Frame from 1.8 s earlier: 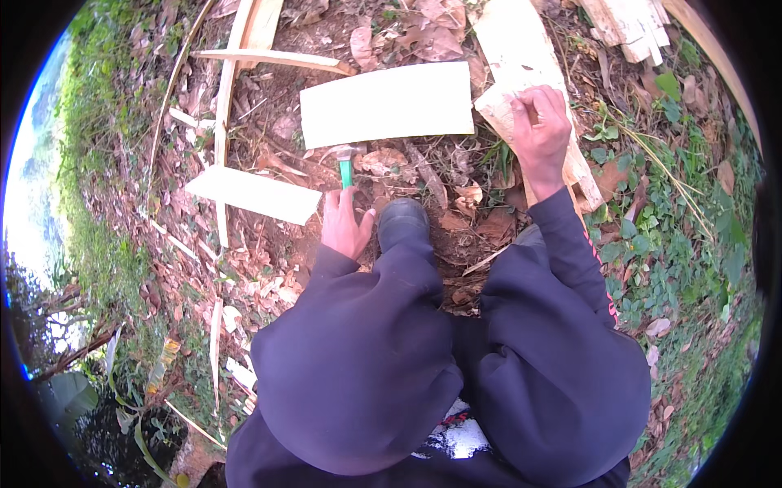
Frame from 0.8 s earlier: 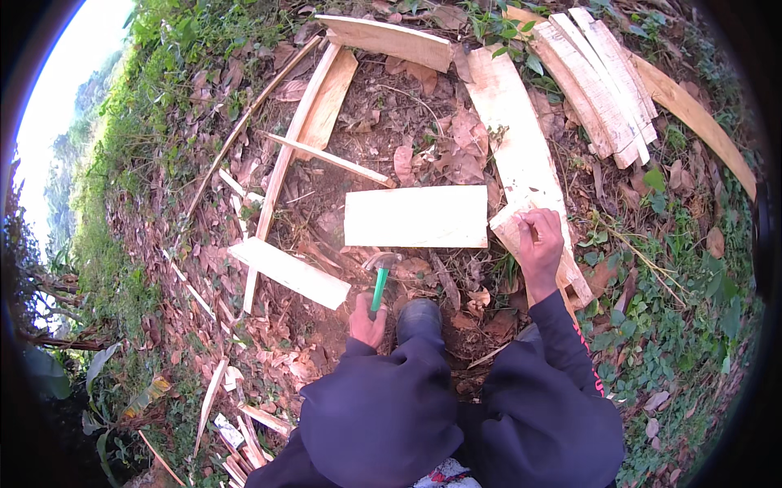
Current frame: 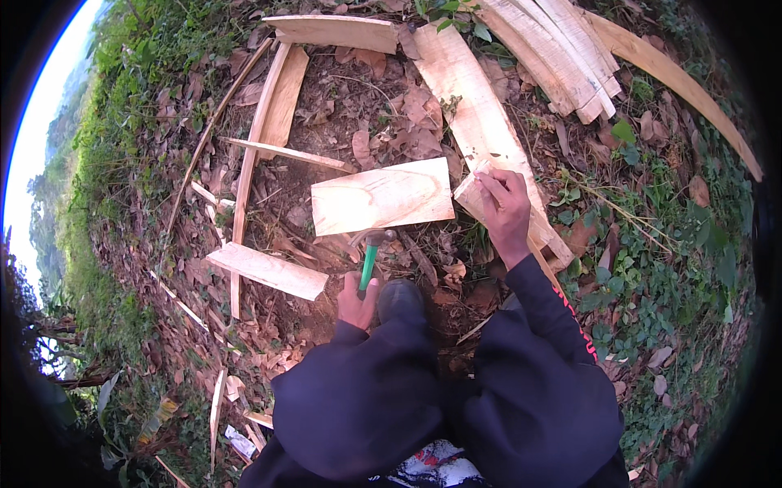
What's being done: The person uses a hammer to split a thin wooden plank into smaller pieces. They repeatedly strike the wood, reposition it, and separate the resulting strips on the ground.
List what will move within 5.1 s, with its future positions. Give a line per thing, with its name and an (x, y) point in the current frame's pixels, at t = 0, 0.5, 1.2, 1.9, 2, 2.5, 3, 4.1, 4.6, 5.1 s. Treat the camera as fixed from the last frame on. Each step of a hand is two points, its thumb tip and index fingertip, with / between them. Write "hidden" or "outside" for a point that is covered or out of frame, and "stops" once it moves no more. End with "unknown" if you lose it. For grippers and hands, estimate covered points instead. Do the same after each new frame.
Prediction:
claw hammer with green handle: (369, 265) (432, 169) (467, 154) (462, 156) (461, 151) (448, 168) (437, 206) (445, 215) (444, 213) (428, 202)
left hand: (374, 281)/(362, 280) (456, 208)/(432, 193) (490, 188)/(477, 168) (485, 188)/(475, 166) (484, 186)/(474, 164) (443, 196)/(435, 183) (426, 237)/(422, 211) (437, 241)/(433, 219) (442, 245)/(432, 219) (432, 234)/(420, 214)
right hand: (484, 188)/(480, 174) (487, 186)/(489, 178) (485, 186)/(491, 179) (487, 188)/(492, 186) (487, 187)/(491, 186) (487, 186)/(488, 184) (487, 187)/(492, 189) (490, 187)/(494, 189) (490, 187)/(494, 189) (487, 184)/(489, 184)

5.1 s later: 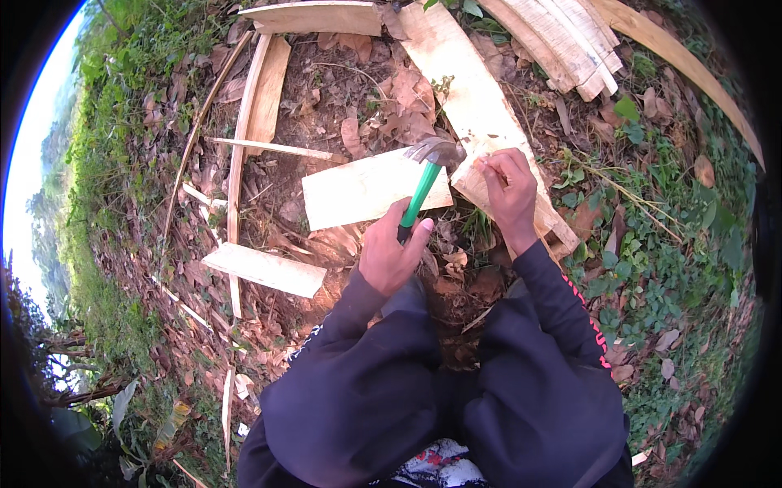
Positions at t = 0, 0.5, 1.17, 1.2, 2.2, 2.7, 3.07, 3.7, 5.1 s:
claw hammer with green handle: (423, 189) (442, 201) (431, 203) (430, 204) (406, 179) hidden hidden hidden (407, 178)
long thin wooden strip: hidden hidden hidden hidden (545, 252) (549, 259) (550, 261) (547, 259) (526, 211)
left hand: (429, 224)/(415, 202) (430, 226)/(426, 204) (430, 225)/(424, 200) (429, 226)/(423, 201) (399, 205)/(391, 189) (455, 134)/(449, 134) (470, 154)/(470, 151) (473, 152)/(472, 147) (395, 215)/(383, 200)
right hand: (485, 167)/(487, 167) (487, 168)/(490, 168) (485, 170)/(489, 163) (483, 171)/(489, 162) (556, 287)/(566, 287) (553, 286)/(564, 287) (553, 287)/(564, 289) (553, 286)/(565, 287) (489, 168)/(490, 164)

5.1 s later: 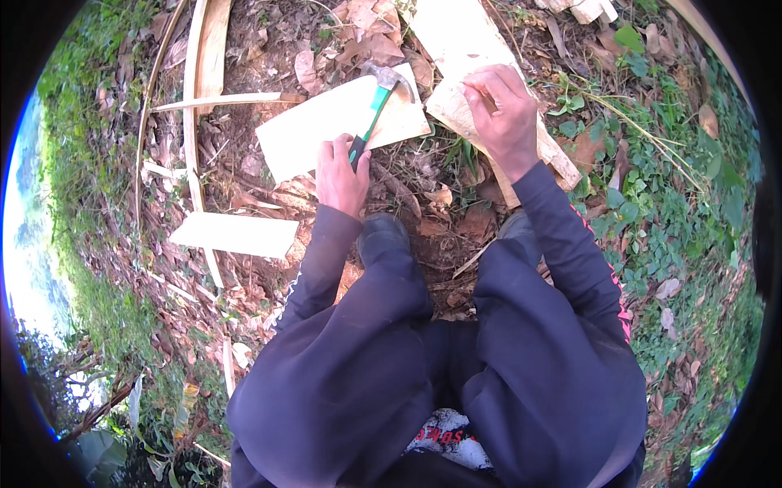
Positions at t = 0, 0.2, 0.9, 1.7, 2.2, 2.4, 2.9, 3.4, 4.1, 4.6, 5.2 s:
claw hammer with green handle: (375, 110) (372, 111) (405, 157) (374, 132) (383, 154) (382, 152) (411, 139) (410, 174) (420, 147) (364, 170) (352, 136)
long thin wooden strip: (519, 140) (519, 140) (524, 152) (528, 166) (547, 207) (561, 211) (567, 207) (570, 216) (568, 212) stops
left hand: (366, 153)/(350, 138) (361, 150)/(347, 136) (392, 190)/(384, 167) (369, 188)/(360, 168) (368, 195)/(362, 182) (369, 196)/(361, 185) (389, 187)/(379, 175) (397, 202)/(383, 185) (395, 190)/(384, 183) (376, 215)/(356, 198) (354, 177)/(349, 174)
right hand: (471, 90)/(472, 85) (470, 89)/(472, 86) (470, 89)/(475, 86) (482, 111)/(499, 88) (568, 251)/(572, 263) (586, 261)/(592, 269) (591, 259)/(600, 270) (590, 263)/(600, 275) (588, 261)/(600, 270) (585, 254)/(597, 268) (582, 260)/(592, 275)

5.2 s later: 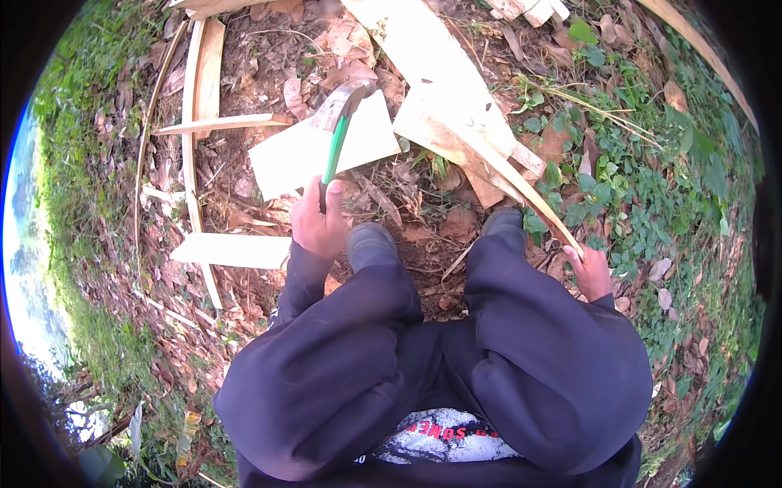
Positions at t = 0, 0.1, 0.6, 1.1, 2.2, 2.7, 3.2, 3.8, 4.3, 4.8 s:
claw hammer with green handle: (335, 149) (342, 157) (402, 162) (395, 152) (344, 164) (373, 145) (353, 145) (355, 137) (371, 153) (364, 170)
long thin wooden strip: (542, 207) (542, 207) (550, 207) (547, 208) (545, 207) (532, 200) (540, 199) (534, 194) (543, 192) (542, 210)
left hand: (339, 184)/(334, 184) (341, 190)/(336, 184) (376, 197)/(366, 176) (373, 200)/(365, 176) (342, 190)/(337, 187) (367, 182)/(356, 192) (351, 183)/(345, 178) (354, 181)/(358, 195) (361, 189)/(350, 194) (358, 199)/(349, 194)
right hand: (565, 247)/(578, 262) (566, 247)/(579, 262) (574, 250)/(591, 263) (573, 252)/(589, 265) (570, 254)/(586, 264) (565, 252)/(581, 260) (567, 249)/(581, 257) (572, 254)/(577, 280) (573, 242)/(588, 258) (573, 270)/(591, 279)

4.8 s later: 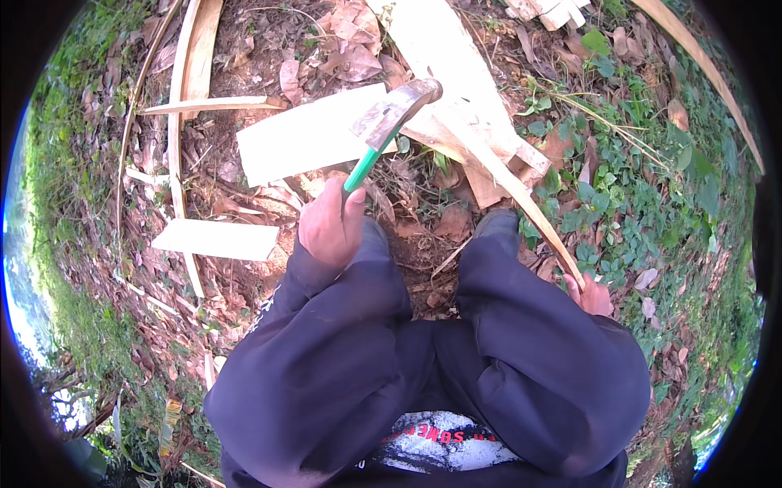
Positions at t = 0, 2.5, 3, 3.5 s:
claw hammer with green handle: (367, 162) (366, 142) (354, 138) (355, 135)
long thin wooden strip: (538, 215) (559, 169) (559, 157) (542, 159)
left hand: (359, 193)/(348, 186) (376, 178)/(367, 184) (362, 177)/(347, 183) (365, 179)/(346, 182)
right hand: (564, 276)/(581, 286) (575, 252)/(562, 291) (562, 258)/(557, 290) (536, 277)/(535, 305)

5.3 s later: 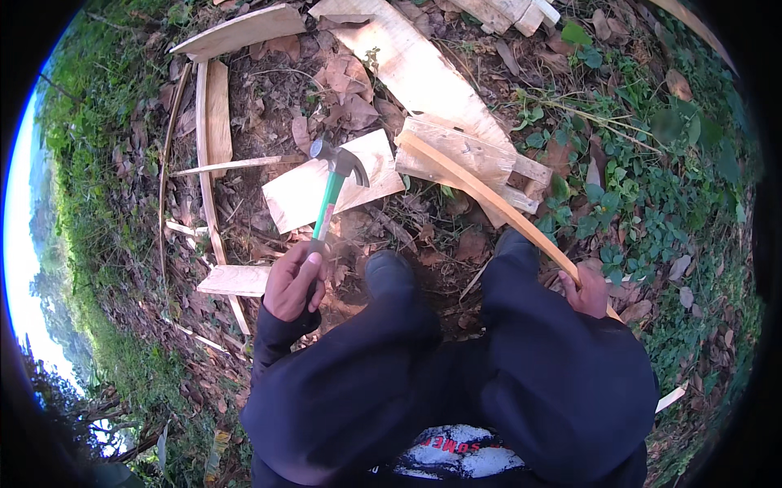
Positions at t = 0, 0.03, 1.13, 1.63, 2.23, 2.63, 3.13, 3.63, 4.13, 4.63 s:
claw hammer with green handle: (328, 205) (327, 205) (344, 183) (333, 164) (332, 160) (346, 209) (304, 232) (306, 232) (256, 253) (374, 186)
long thin wooden strip: (528, 228) (529, 230) (538, 219) (537, 215) (541, 225) (501, 243) (487, 236) (493, 235) (520, 211) (570, 142)
left hand: (313, 252)/(326, 256) (310, 253)/(324, 259) (332, 235)/(320, 220) (295, 213)/(296, 190) (317, 198)/(297, 192) (312, 281)/(314, 246) (269, 238)/(276, 238) (240, 237)/(252, 256) (224, 275)/(209, 243) (401, 115)/(407, 153)
right hand: (563, 270)/(578, 276) (564, 271)/(580, 277) (575, 255)/(586, 251) (582, 246)/(583, 239) (574, 255)/(583, 257) (550, 283)/(559, 284) (507, 245)/(524, 240) (530, 238)/(549, 230) (599, 206)/(621, 213) (639, 130)/(638, 128)

